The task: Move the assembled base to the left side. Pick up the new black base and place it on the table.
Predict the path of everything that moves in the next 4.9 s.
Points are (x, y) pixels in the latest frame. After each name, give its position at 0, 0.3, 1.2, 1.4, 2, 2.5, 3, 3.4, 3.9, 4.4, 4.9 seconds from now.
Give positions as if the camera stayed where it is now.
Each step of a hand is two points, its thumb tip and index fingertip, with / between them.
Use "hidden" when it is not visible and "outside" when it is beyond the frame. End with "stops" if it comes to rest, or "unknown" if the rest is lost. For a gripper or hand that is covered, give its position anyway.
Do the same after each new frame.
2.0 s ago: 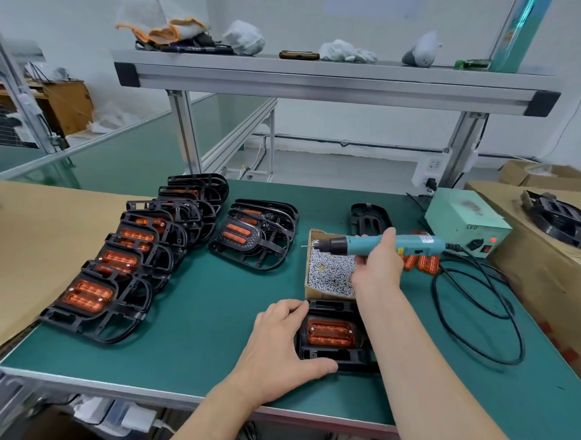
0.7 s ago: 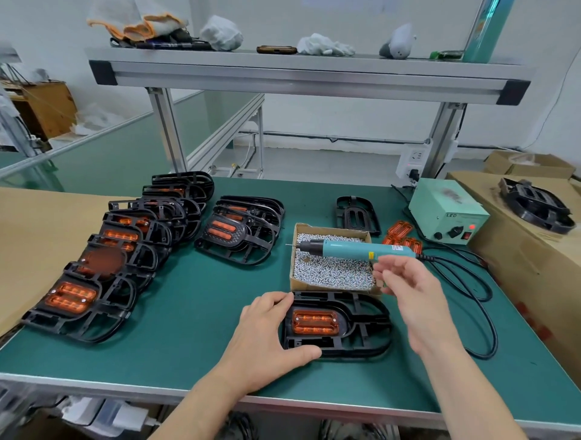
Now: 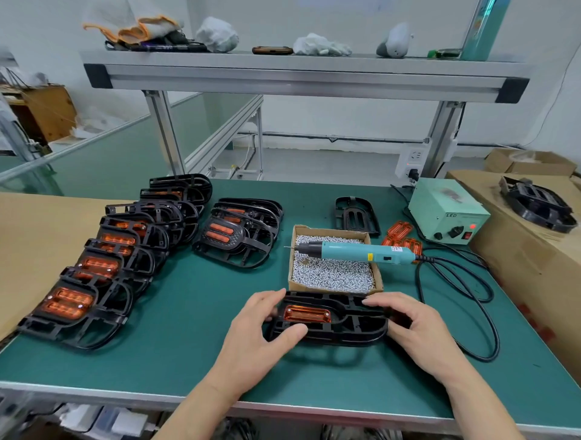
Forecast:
black base with orange reflector: (328, 318) (329, 288) (300, 282) (255, 258) (239, 261) (238, 260) (220, 254) stops
left hand: (302, 326)/(289, 288) (286, 314)/(279, 284) (249, 291)/(252, 287) (208, 276)/(212, 271) (193, 274)/(188, 266) (277, 286)/(229, 258) (258, 275)/(218, 261) (272, 277)/(217, 248) (274, 278)/(225, 246) (274, 281)/(228, 246) (275, 279)/(231, 243)
right hand: (375, 322)/(364, 304) (366, 309)/(362, 306) (355, 299)/(350, 294) (356, 300)/(350, 294) (356, 301)/(349, 294) (355, 304)/(348, 294) (355, 303)/(348, 293) (355, 305)/(348, 294) (362, 294)/(353, 283) (368, 206)/(360, 206) (360, 216)/(361, 212)

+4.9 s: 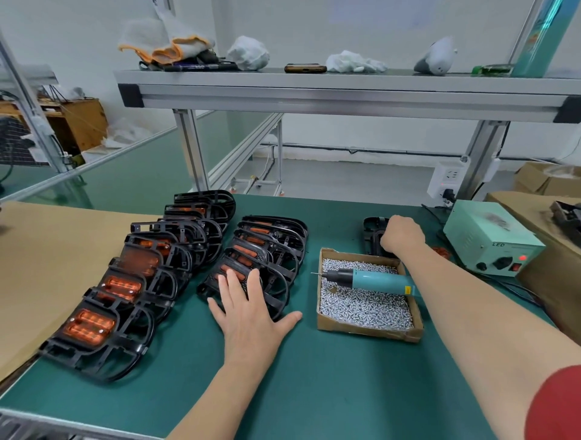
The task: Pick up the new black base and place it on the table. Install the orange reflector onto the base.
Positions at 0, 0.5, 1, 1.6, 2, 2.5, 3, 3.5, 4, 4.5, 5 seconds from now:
black plastic base: (383, 238) (388, 219) (390, 234) (386, 295) (382, 337) (367, 371) stops
orange reflector: (453, 280) (453, 280) (453, 280) (453, 280) (453, 280) (453, 280) (452, 280) (452, 279) (450, 277) (444, 250) (398, 264)
left hand: (300, 309)/(254, 268) (301, 310)/(251, 266) (301, 299)/(256, 270) (381, 360)/(344, 286) (369, 403)/(339, 296) (342, 423)/(338, 314) (320, 336)/(309, 300) (305, 327)/(308, 319) (304, 326)/(309, 325) (304, 327)/(305, 317) (310, 335)/(306, 317)
right hand: (390, 240)/(391, 236) (391, 221)/(394, 216) (394, 244)/(406, 231) (370, 324)/(381, 292) (366, 366)/(364, 335) (447, 338)/(443, 317) (461, 296)/(460, 281) (468, 274)/(464, 274) (461, 277)/(469, 276) (457, 251)/(458, 244) (409, 272)/(409, 261)

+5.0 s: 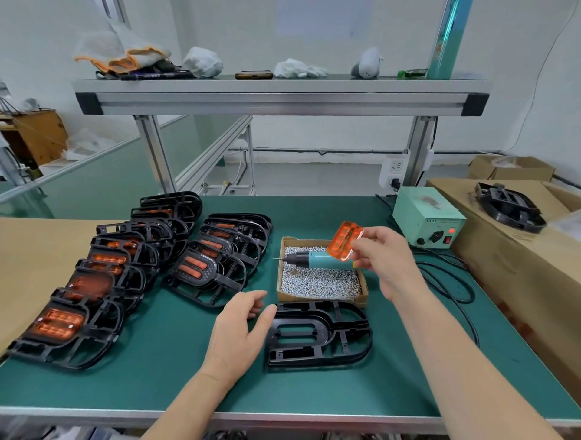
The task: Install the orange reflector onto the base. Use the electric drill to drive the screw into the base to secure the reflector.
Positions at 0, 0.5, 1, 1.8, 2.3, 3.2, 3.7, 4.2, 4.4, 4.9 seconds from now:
teal electric screwdriver: (340, 260) (340, 260) (340, 260) (340, 260) (340, 260) (340, 260) (340, 260) (342, 258) (347, 248) (390, 255)
orange reflector: (345, 240) (303, 287) (290, 301) (293, 306) (298, 306) (297, 333) stops
left hand: (271, 309)/(268, 293) (289, 320)/(273, 293) (288, 322)/(277, 305) (284, 322)/(283, 301) (255, 309)/(267, 289) (276, 328)/(277, 330) (305, 344)/(303, 336) (301, 341)/(302, 334) (303, 344)/(303, 336) (311, 349)/(307, 335)
right hand: (353, 247)/(354, 237) (310, 290)/(311, 282) (296, 305)/(301, 297) (317, 302)/(313, 291) (314, 306)/(317, 305) (312, 321)/(313, 325) (325, 266)/(328, 271) (337, 235)/(330, 249) (346, 229)/(339, 242) (376, 234)/(381, 237)

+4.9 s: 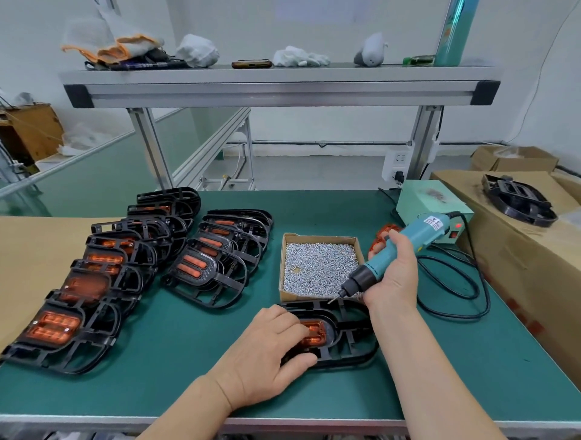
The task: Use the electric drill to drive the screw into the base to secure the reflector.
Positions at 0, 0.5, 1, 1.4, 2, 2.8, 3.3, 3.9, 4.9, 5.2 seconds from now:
teal electric screwdriver: (396, 252) (394, 245) (401, 237) (408, 245) (409, 254) (411, 257) (398, 249) (371, 237) (356, 238) (363, 242)
small silver screw: hidden hidden hidden (311, 289) (316, 319) (318, 322) (330, 326) (330, 329) hidden hidden
left hand: (315, 351)/(310, 336) (294, 271)/(298, 268) (306, 270)/(308, 277) (304, 289)/(318, 281) (314, 321)/(320, 280) (316, 324)/(326, 277) (320, 339)/(323, 339) (317, 336)/(322, 338) (317, 335)/(320, 344) (317, 333)/(319, 345)
right hand: (381, 230)/(387, 234) (381, 219)/(383, 226) (380, 215)/(389, 222) (389, 221)/(397, 228) (391, 225)/(396, 235) (391, 232)/(395, 243) (371, 232)/(378, 246) (338, 232)/(344, 244) (326, 236)/(335, 251) (333, 237)/(336, 247)

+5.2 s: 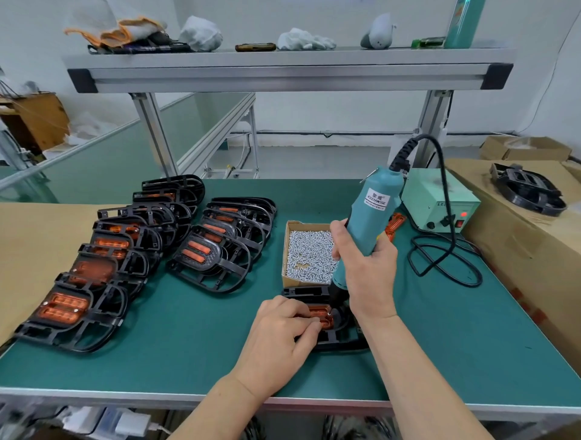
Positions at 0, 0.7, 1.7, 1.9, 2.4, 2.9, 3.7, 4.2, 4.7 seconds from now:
teal electric screwdriver: (366, 227) (404, 240) (401, 252) (402, 252) (393, 255) (395, 261) (385, 265) (385, 264) (380, 260)
small silver screw: hidden hidden hidden (314, 275) (311, 312) (309, 309) (306, 313) stops
left hand: (319, 318)/(320, 330) (316, 313)/(320, 319) (318, 260)/(325, 263) (315, 281)/(318, 284) (306, 314)/(310, 318) (305, 313)/(307, 315) (302, 318)/(299, 323) (303, 320)/(313, 286) (297, 320)/(309, 289)
right hand: (336, 223)/(339, 233) (394, 218)/(391, 223) (391, 227)/(388, 236) (395, 223)/(392, 233) (385, 225)/(384, 234) (386, 229)/(385, 240) (374, 237)/(373, 246) (372, 240)/(373, 249) (368, 235)/(370, 245)

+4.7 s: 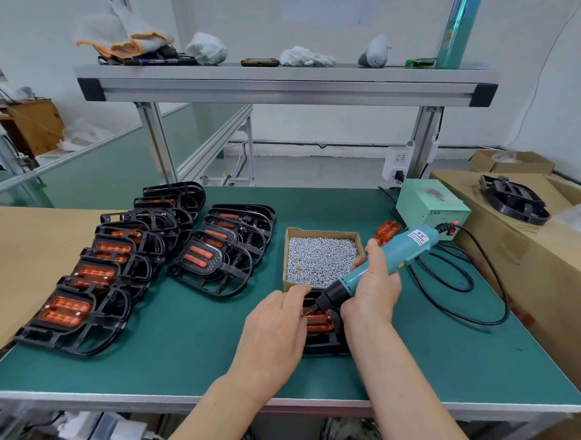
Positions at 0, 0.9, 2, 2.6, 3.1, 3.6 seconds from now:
teal electric screwdriver: (379, 264) (377, 251) (359, 220) (328, 223) (324, 230) (321, 232)
small silver screw: (306, 315) (299, 315) (301, 305) (294, 315) hidden hidden
left hand: (299, 323)/(311, 292) (312, 356)/(293, 289) (314, 360)/(296, 278) (312, 359)/(296, 283) (312, 359)/(292, 280) (312, 357)/(291, 282)
right hand: (366, 241)/(368, 250) (362, 228)/(366, 239) (336, 206)/(345, 216) (300, 216)/(307, 228) (299, 222)/(306, 232) (294, 227)/(302, 237)

